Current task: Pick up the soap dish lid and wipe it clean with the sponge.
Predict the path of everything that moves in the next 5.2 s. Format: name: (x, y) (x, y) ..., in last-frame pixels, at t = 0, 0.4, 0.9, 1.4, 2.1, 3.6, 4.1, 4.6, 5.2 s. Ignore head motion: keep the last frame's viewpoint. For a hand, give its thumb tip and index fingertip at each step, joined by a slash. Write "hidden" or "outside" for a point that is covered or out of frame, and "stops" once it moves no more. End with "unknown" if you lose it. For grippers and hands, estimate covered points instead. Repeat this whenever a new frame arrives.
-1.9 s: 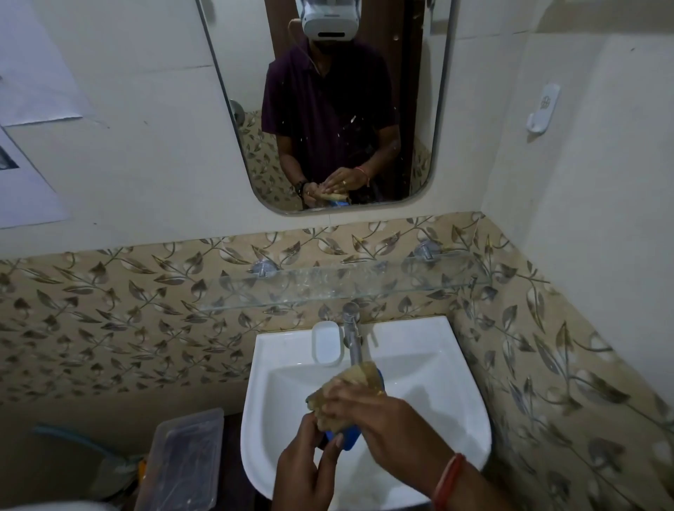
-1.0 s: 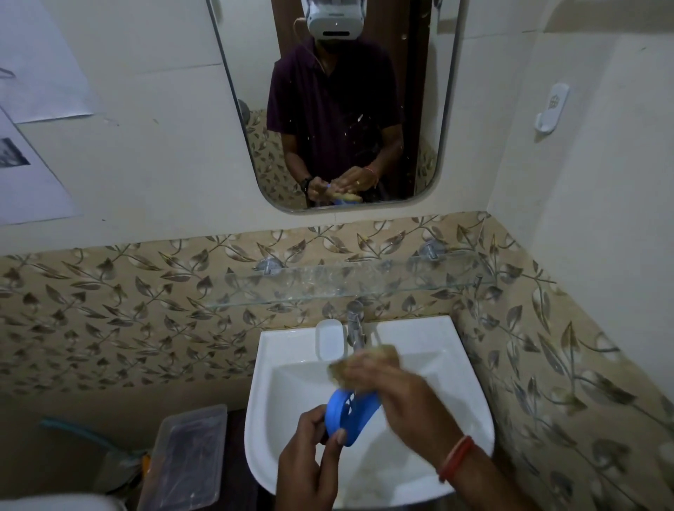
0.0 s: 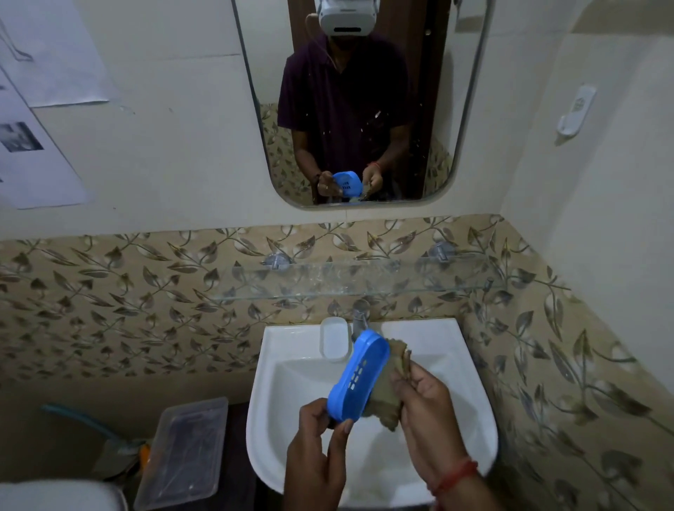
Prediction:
blue slotted soap dish base: (358, 376) (375, 382) (399, 389) (369, 433) (352, 413) (336, 384) (347, 385) (336, 391) (343, 409)
olive-green sponge pad: (389, 386) (370, 425) (388, 455) (420, 391) (366, 372) (339, 415) (332, 414) (327, 443) (361, 417)
left hand: (349, 423)/(341, 407) (350, 428)/(355, 398) (363, 424)/(376, 406) (335, 395)/(354, 374) (344, 365)/(378, 364) (328, 364)/(345, 344) (336, 372)/(353, 353) (326, 371)/(349, 350) (329, 383)/(346, 360)
right hand: (391, 372)/(378, 358) (372, 405)/(352, 394) (390, 428)/(367, 408) (418, 389)/(414, 364) (378, 401)/(366, 359) (344, 430)/(324, 416) (352, 444)/(325, 413) (336, 449)/(315, 442) (377, 433)/(351, 428)

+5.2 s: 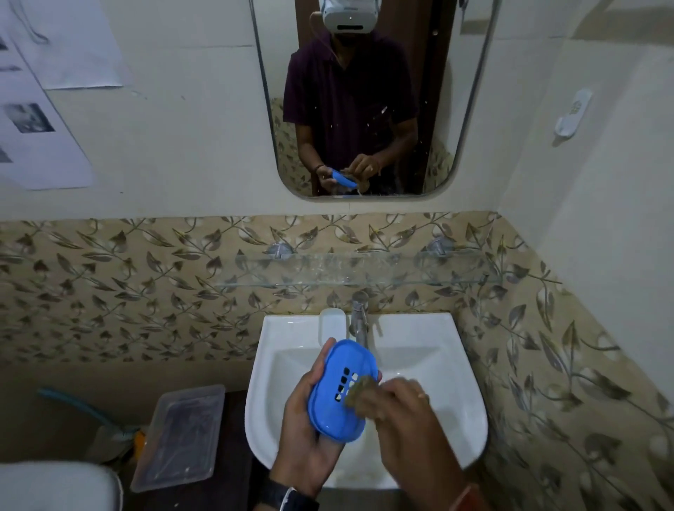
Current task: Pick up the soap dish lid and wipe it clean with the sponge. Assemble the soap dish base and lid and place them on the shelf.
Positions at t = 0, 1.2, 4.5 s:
blue slotted soap dish base: (343, 389) (337, 384) (274, 425)
white soap dish lid: (333, 323) (333, 323) (334, 395)
olive-green sponge pad: (361, 395) (361, 388) (426, 331)
left hand: (330, 364)/(347, 344) (320, 363)/(325, 338) (280, 398)/(294, 403)
right hand: (375, 411)/(352, 404) (364, 389)/(351, 378) (333, 412)/(349, 400)

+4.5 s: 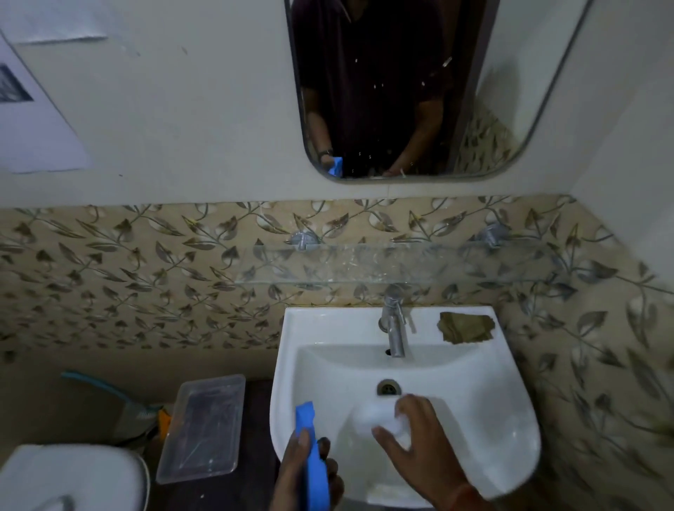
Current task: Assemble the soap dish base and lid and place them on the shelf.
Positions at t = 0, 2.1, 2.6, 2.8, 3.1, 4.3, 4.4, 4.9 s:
blue slotted soap dish base: (312, 458) hidden hidden hidden hidden (411, 261) stops
white soap dish lid: (377, 418) hidden hidden hidden hidden (413, 237) stops

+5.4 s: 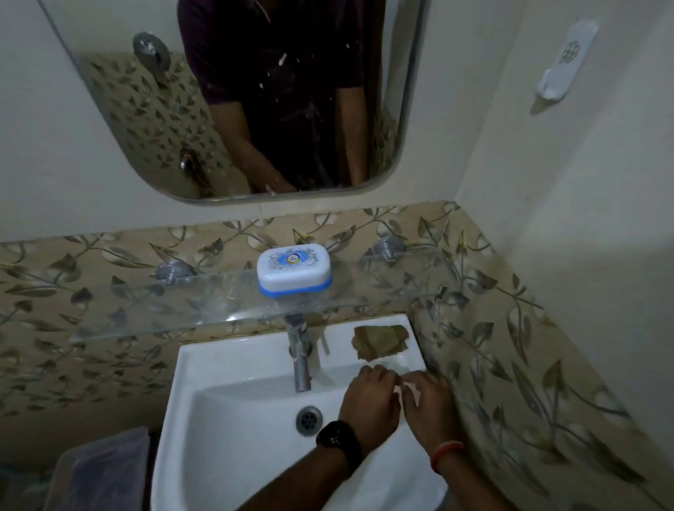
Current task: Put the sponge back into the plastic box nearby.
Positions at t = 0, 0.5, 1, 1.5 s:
olive-green sponge pad: (380, 340) (386, 336) (378, 432) outside
left hand: (390, 393)/(396, 386) (375, 353)/(387, 338) (350, 451)/(369, 425) outside
right hand: (406, 389)/(400, 382) (414, 467)/(410, 457) (387, 404)/(357, 428) (131, 499)/(125, 492)

